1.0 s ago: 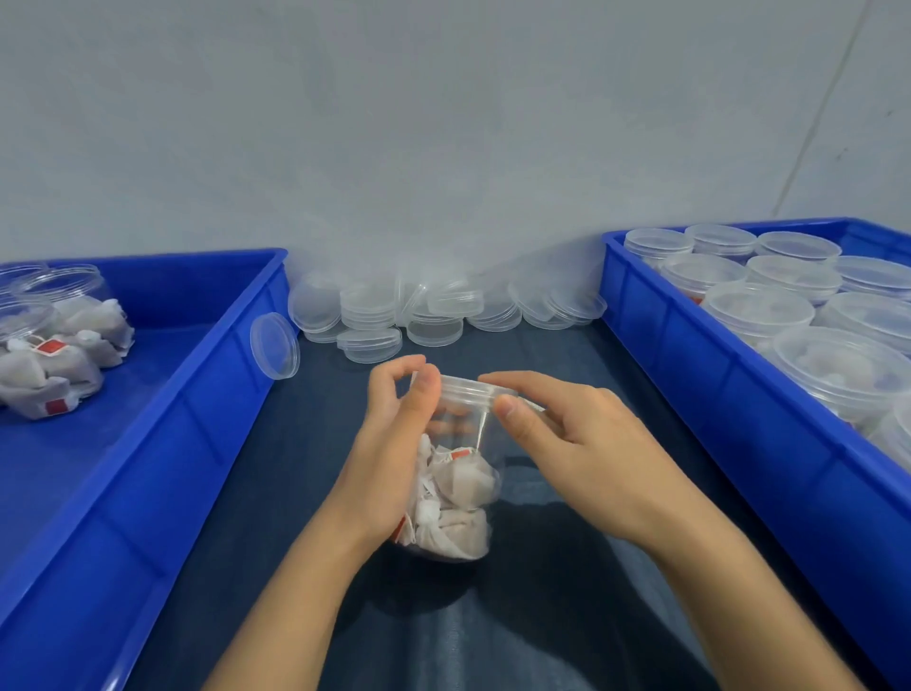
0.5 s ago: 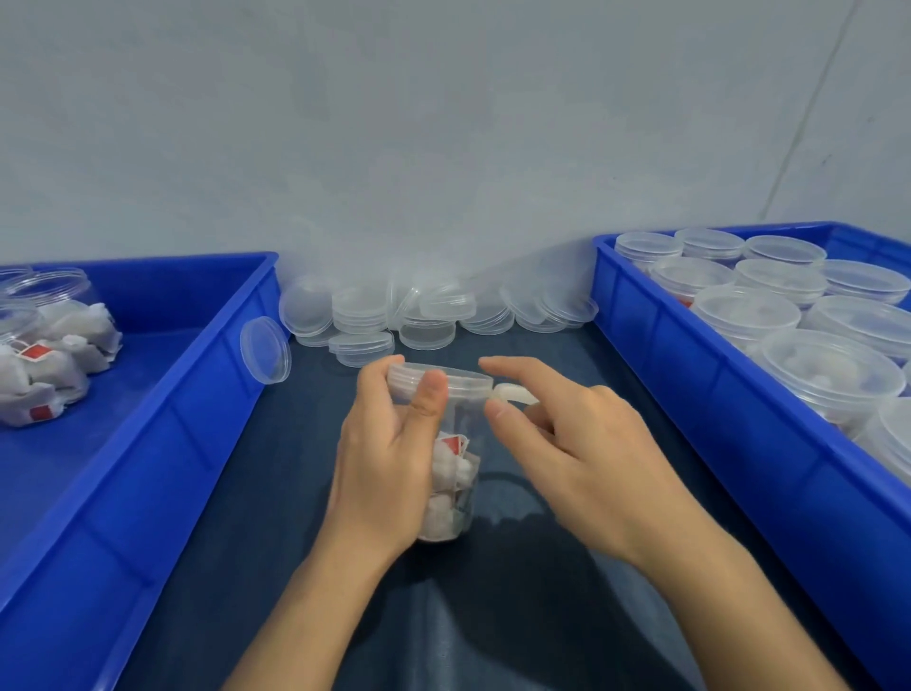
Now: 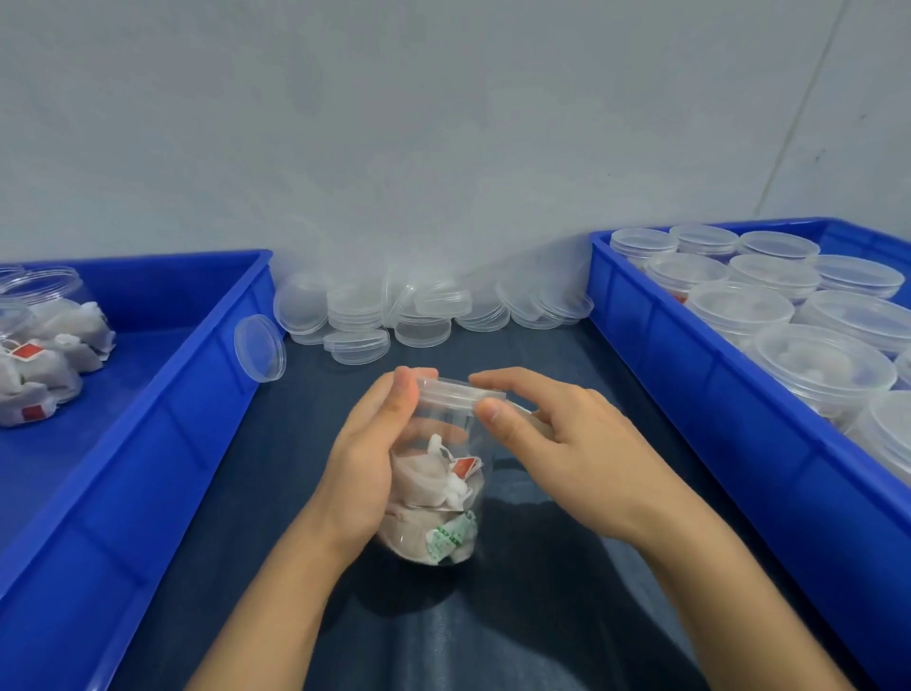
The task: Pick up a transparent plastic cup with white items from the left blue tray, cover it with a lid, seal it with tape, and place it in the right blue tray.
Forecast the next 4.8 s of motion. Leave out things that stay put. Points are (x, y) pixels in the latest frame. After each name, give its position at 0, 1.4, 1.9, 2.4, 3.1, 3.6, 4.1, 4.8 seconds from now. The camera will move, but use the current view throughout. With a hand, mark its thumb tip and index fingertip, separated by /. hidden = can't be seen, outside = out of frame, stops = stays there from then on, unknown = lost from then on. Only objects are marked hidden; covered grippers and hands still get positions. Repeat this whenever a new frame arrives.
clear lidded plastic cup of white sachets: (434, 473) (432, 477) (428, 477) (432, 480) (432, 476) (434, 485) (435, 489) (439, 454)
thin roll of clear tape: (541, 425) (534, 426) hidden hidden hidden (554, 428) (548, 420) (521, 429)
left hand: (411, 372)/(440, 375) (427, 369)/(428, 376) (444, 381)/(432, 372) (451, 380)/(411, 380) (520, 423)/(432, 382) (491, 403)/(427, 393) (441, 388)/(441, 404) (429, 385)/(411, 377)
right hand: (486, 396)/(467, 374) (483, 401)/(471, 391) (495, 404)/(478, 394) (487, 403)/(466, 394) (515, 408)/(565, 453) (505, 410)/(567, 446) (531, 390)/(593, 436) (493, 458)/(507, 478)

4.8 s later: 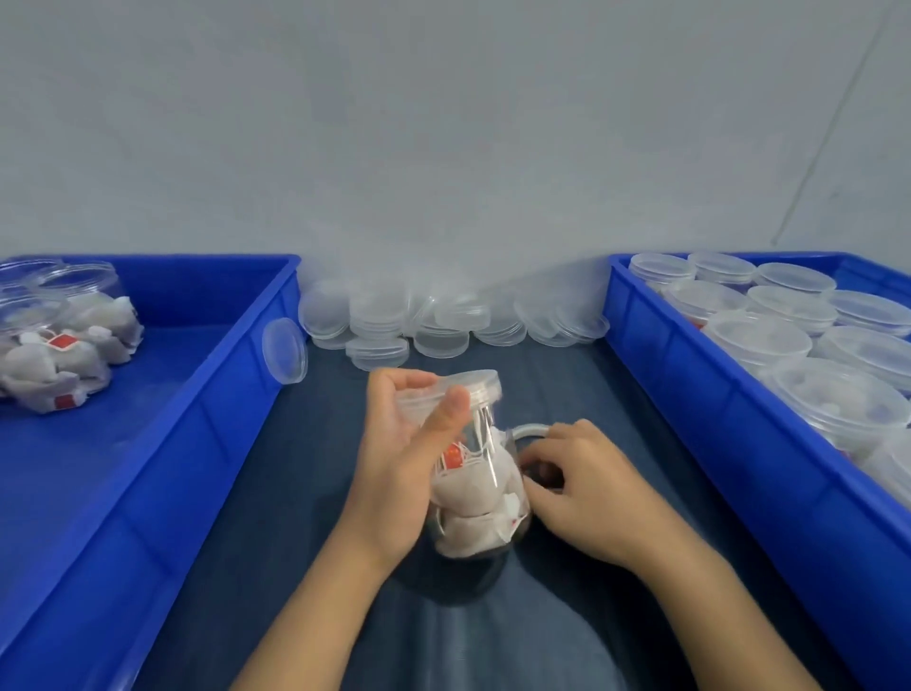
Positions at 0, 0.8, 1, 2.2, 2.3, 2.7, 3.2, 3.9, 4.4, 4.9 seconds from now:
clear lidded plastic cup of white sachets: (467, 464) (482, 484) (486, 483) (491, 490) (492, 491) (495, 489) (576, 426) outside outside outside
thin roll of clear tape: (541, 445) (547, 478) stops
left hand: (464, 398)/(440, 388) (454, 402)/(458, 401) (446, 397)/(456, 402) (456, 407)/(471, 408) (458, 407)/(473, 408) (460, 402)/(475, 407) (549, 388)/(515, 323) outside outside outside
right hand: (514, 472)/(524, 492) (528, 404)/(509, 375) (516, 394)/(505, 372) (525, 405)/(514, 398) (525, 405)/(514, 396) (524, 400)/(516, 394) (531, 366)/(536, 316) outside outside outside

